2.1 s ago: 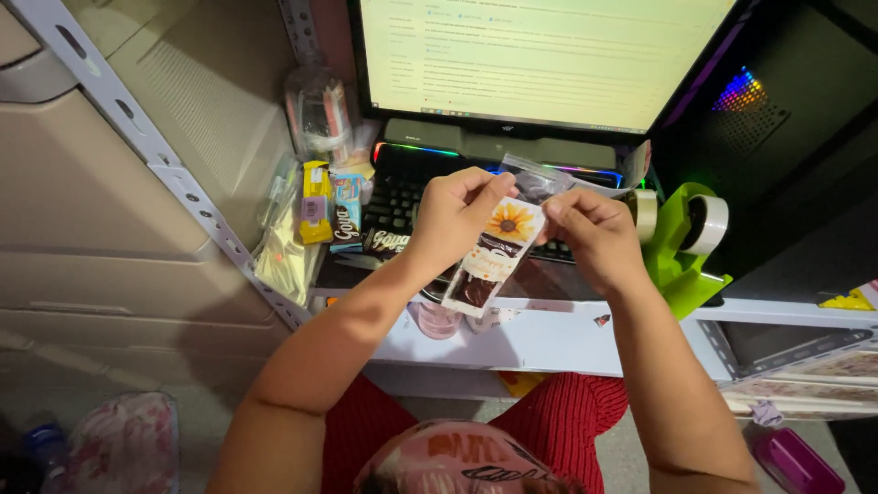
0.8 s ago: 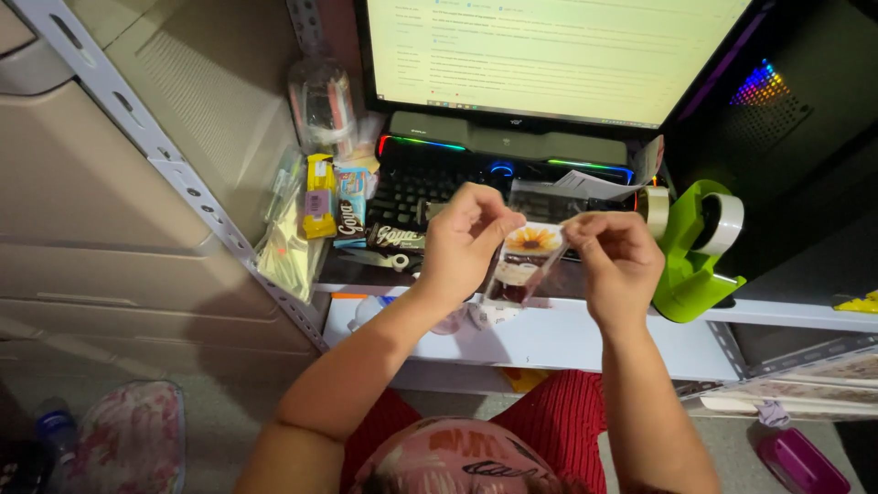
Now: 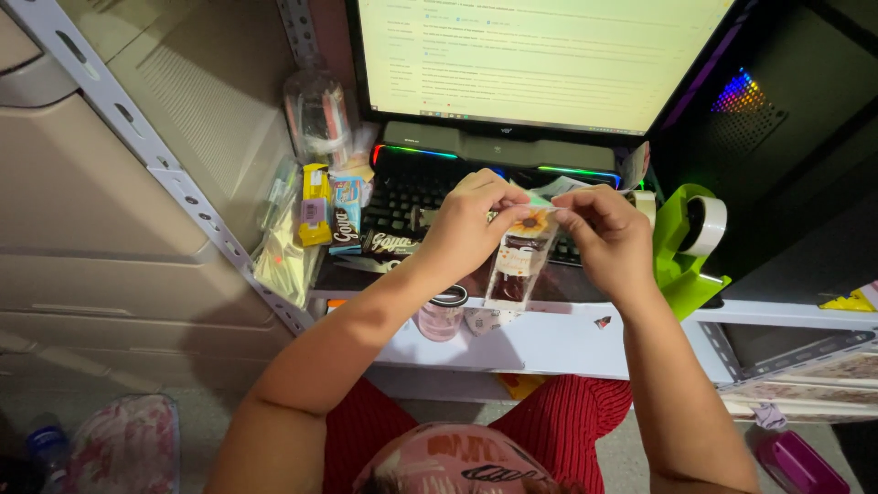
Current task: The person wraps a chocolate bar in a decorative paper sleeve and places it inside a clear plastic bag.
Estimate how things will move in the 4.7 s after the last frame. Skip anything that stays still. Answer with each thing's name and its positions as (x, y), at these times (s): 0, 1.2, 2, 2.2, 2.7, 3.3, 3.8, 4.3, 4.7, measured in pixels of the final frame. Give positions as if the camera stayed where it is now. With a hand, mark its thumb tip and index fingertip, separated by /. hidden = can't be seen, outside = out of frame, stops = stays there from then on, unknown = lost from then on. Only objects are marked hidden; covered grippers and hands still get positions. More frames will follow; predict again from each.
chocolate bar in sunflower sleeve and clear bag: (520, 257) (532, 254) (539, 245) (543, 243) (537, 244) (537, 239) (538, 236) (537, 234) (523, 244)
left hand: (528, 210)/(525, 203) (527, 298)/(544, 272) (514, 301)/(527, 279) (513, 297)/(525, 276) (496, 311)/(515, 286) (498, 312)/(513, 288) (497, 319)/(514, 290) (500, 312)/(511, 291) (516, 289)/(513, 251)
right hand: (554, 211)/(561, 204) (561, 167)/(560, 167) (572, 183)/(573, 180) (580, 184)/(580, 180) (578, 181)/(577, 180) (576, 172)/(573, 168) (574, 165)/(570, 158) (571, 165)/(567, 157) (562, 166)/(555, 156)

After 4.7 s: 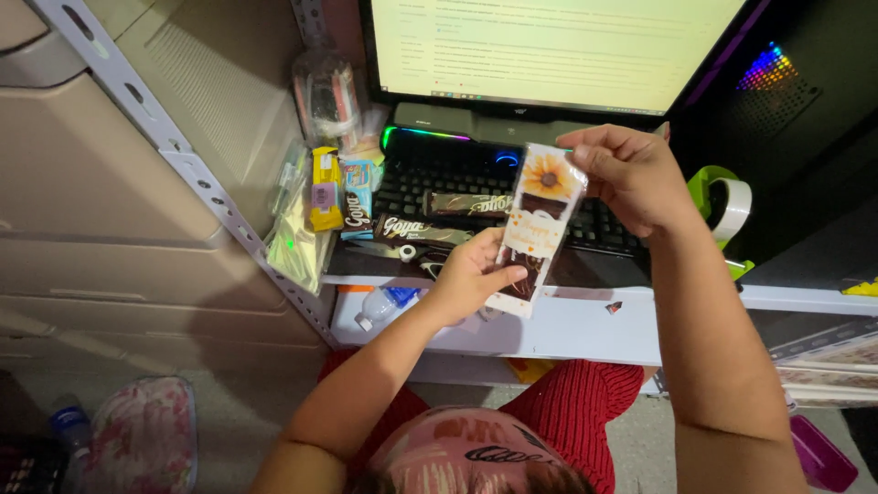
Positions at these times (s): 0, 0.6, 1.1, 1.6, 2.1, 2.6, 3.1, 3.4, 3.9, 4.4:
chocolate bar in sunflower sleeve and clear bag: (535, 231) (524, 251) (515, 287) (515, 295) (523, 297) (516, 291) (518, 292) (521, 289) (535, 263) (551, 253)
left hand: (527, 276)/(524, 238) (526, 260)/(523, 233) (524, 236)/(528, 239) (519, 246)/(520, 246) (524, 258)/(524, 253) (493, 234)/(489, 234) (533, 256)/(523, 246) (530, 258)/(515, 226) (530, 222)/(533, 208) (547, 309)/(548, 286)
right hand: (577, 148)/(569, 139) (546, 220)/(549, 221) (540, 246)/(543, 244) (543, 261)/(545, 257) (549, 257)/(550, 253) (552, 254)/(552, 253) (548, 255)/(551, 253) (549, 244)/(551, 246) (571, 198)/(571, 206) (583, 166)/(581, 176)

